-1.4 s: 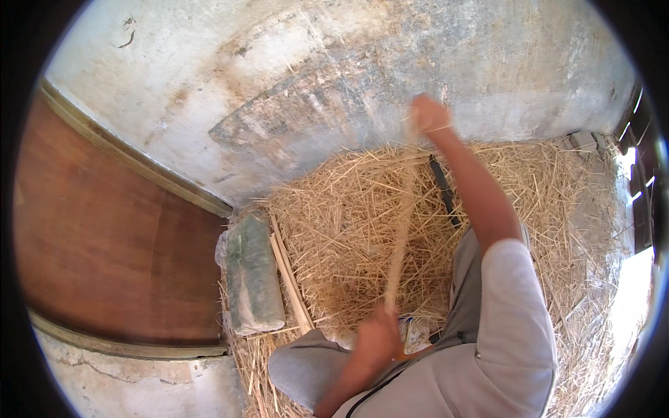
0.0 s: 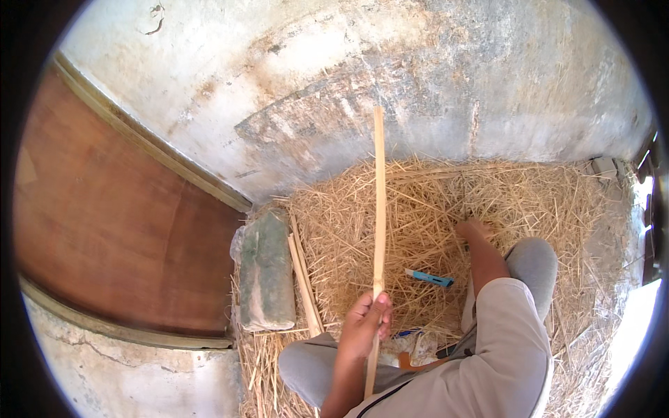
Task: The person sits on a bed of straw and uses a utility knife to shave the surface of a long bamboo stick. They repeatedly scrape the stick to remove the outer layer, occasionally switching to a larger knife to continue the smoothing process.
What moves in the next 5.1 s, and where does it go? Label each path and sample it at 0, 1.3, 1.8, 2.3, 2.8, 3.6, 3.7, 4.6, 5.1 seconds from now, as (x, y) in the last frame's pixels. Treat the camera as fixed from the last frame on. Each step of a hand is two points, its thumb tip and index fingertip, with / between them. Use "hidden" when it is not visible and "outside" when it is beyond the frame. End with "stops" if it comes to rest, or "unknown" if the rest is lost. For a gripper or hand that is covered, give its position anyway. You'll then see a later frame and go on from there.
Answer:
long bamboo stick: (379, 251) (326, 238) (357, 240) (369, 236) (384, 235) (380, 233) (376, 236) (383, 236) (381, 236)
large black knife: hidden (346, 168) (360, 171) (380, 147) (385, 143) (369, 206) (372, 179) (369, 210) (375, 177)
left hand: (382, 294)/(390, 300) (331, 257)/(342, 261) (356, 272)/(368, 293) (370, 270)/(377, 294) (383, 269)/(386, 292) (380, 260)/(387, 284) (382, 255)/(385, 278) (387, 261)/(390, 286) (384, 262)/(390, 285)
right hand: (459, 228)/(468, 226) (356, 197)/(367, 194) (383, 173)/(389, 168) (396, 169)/(402, 165) (404, 163)/(408, 164) (404, 187)/(409, 184) (408, 191)/(412, 187) (396, 198)/(399, 191) (406, 190)/(409, 188)

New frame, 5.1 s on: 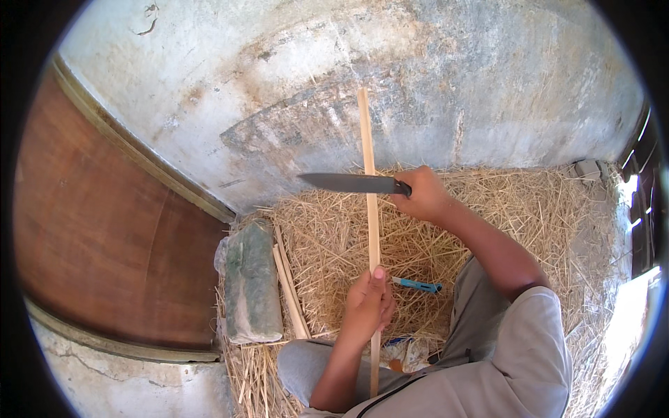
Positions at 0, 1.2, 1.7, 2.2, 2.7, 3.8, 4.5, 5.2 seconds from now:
long bamboo stick: (374, 242) (378, 245) (384, 248) (392, 250) (392, 248) (397, 247) (383, 252) (380, 253)
large black knife: (366, 184) (372, 164) (383, 161) (400, 120) (398, 134) (390, 158) (393, 148) (373, 170)
left hand: (378, 268)/(384, 291) (386, 277)/(387, 291) (395, 283)/(393, 295) (399, 284)/(397, 294) (401, 283)/(393, 297) (395, 276)/(400, 304) (408, 282)/(392, 298) (407, 285)/(391, 299)
right hand: (396, 196)/(399, 194) (395, 180)/(402, 181) (400, 169)/(407, 173) (412, 162)/(416, 165) (411, 165)/(414, 162) (403, 176)/(409, 179) (401, 187)/(409, 190) (406, 176)/(412, 169)

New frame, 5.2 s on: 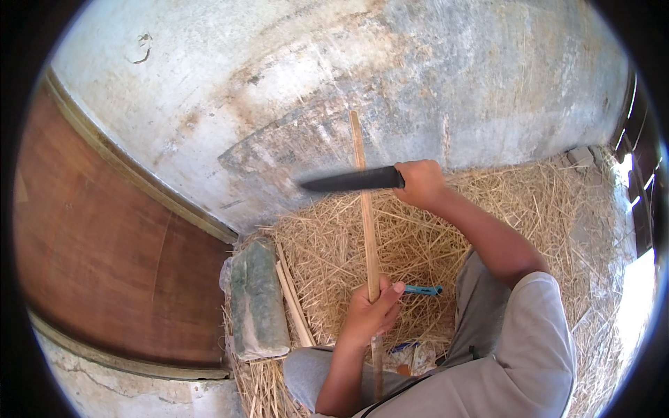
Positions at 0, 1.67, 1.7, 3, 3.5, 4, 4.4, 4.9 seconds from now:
long bamboo stick: (372, 256) (363, 254) (364, 253) (364, 254) (358, 255) (368, 257) (362, 265) (375, 265)
large black knife: (364, 180) (372, 224) (374, 206) (365, 198) (358, 238) (349, 213) (354, 210) (361, 157)
left hand: (401, 285)/(386, 300) (393, 282)/(378, 298) (393, 282)/(379, 298) (393, 281)/(376, 299) (389, 281)/(373, 297) (395, 281)/(380, 297) (370, 278)/(366, 291) (383, 290)/(379, 302)
right hand: (395, 182)/(400, 176) (383, 212)/(393, 211) (384, 212)/(392, 212) (388, 235)/(403, 230) (388, 235)/(398, 231) (389, 214)/(394, 210) (397, 212)/(402, 211) (388, 189)/(391, 192)

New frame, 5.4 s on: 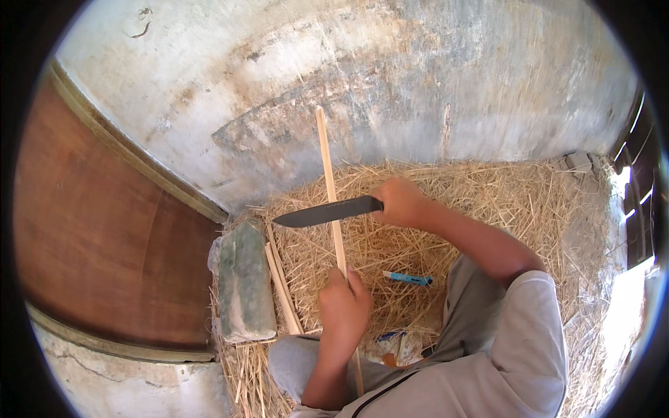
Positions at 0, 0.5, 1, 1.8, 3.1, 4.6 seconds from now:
large black knife: (340, 210) (338, 240) (376, 158) (405, 221) stops
blue utility knife: (409, 278) (409, 278) (409, 278) (409, 278) (377, 199) (360, 215)
left hand: (354, 269)/(349, 281) (358, 279)/(352, 290) (363, 275)/(358, 288) (355, 262)/(352, 277) (354, 249)/(361, 267) (350, 265)/(358, 284)
right hand: (379, 213)/(382, 207) (368, 227)/(373, 223) (382, 179)/(390, 186) (414, 263)/(414, 256) (373, 178)/(373, 183) (359, 224)/(374, 215)

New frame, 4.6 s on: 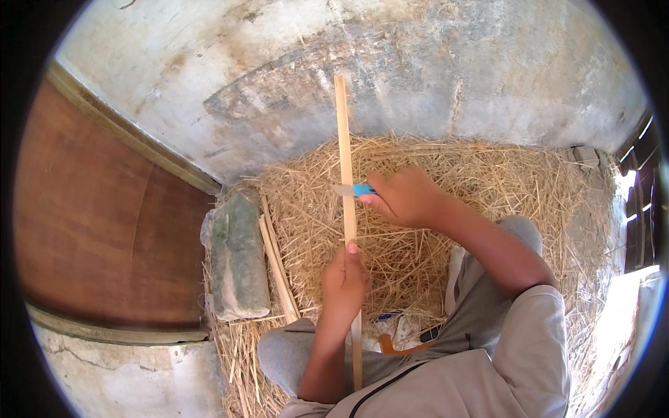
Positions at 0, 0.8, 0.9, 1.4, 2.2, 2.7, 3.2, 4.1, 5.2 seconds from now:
long bamboo stick: (350, 228) (358, 233) (360, 231) (366, 238) (388, 246) (372, 247) (350, 235) (352, 237) (377, 243)
blue utility knife: (368, 190) (383, 165) (385, 156) (431, 111) (427, 116) (411, 160) (385, 220) (384, 211) (421, 153)
left hand: (353, 245)/(361, 266) (362, 252)/(368, 273) (364, 252)/(369, 274) (370, 265)/(376, 279) (386, 266)/(377, 277) (375, 273)/(374, 289) (359, 245)/(357, 255) (360, 247)/(358, 260) (378, 264)/(373, 273)
right hand: (364, 199)/(382, 190) (373, 168)/(385, 156) (373, 160)/(386, 150) (422, 113)/(432, 130) (409, 120)/(428, 130) (479, 88)/(475, 108) (370, 220)/(387, 219) (367, 217)/(386, 204) (400, 155)/(411, 156)

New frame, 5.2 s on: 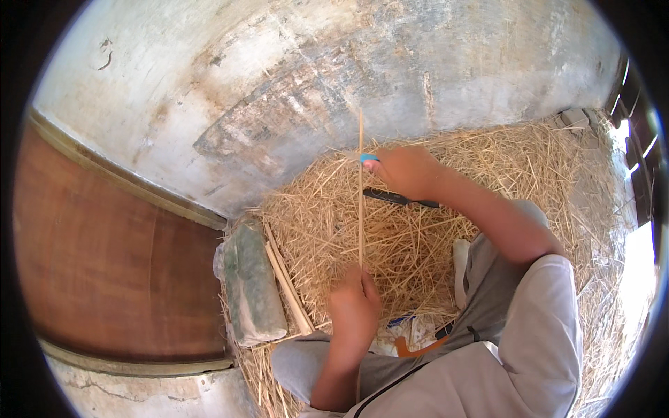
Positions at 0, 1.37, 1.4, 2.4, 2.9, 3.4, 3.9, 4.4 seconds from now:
long bamboo stick: (362, 251) (355, 256) (353, 256) (341, 257) (351, 261) (345, 264) (339, 263) (388, 270)
blue utility knife: (371, 159) (363, 185) (360, 187) (350, 231) (359, 188) (354, 198) (347, 183) (441, 94)
left hand: (365, 270)/(363, 279) (359, 272)/(357, 281) (359, 272)/(358, 281) (350, 274)/(349, 284) (357, 277)/(355, 288) (353, 280)/(351, 290) (348, 282)/(346, 293) (381, 318)/(378, 323)
right hand: (368, 164)/(383, 162) (358, 193)/(381, 201) (358, 193)/(379, 200) (352, 234)/(373, 233) (357, 192)/(377, 200) (352, 204)/(372, 207) (347, 191)/(362, 187) (432, 98)/(442, 112)

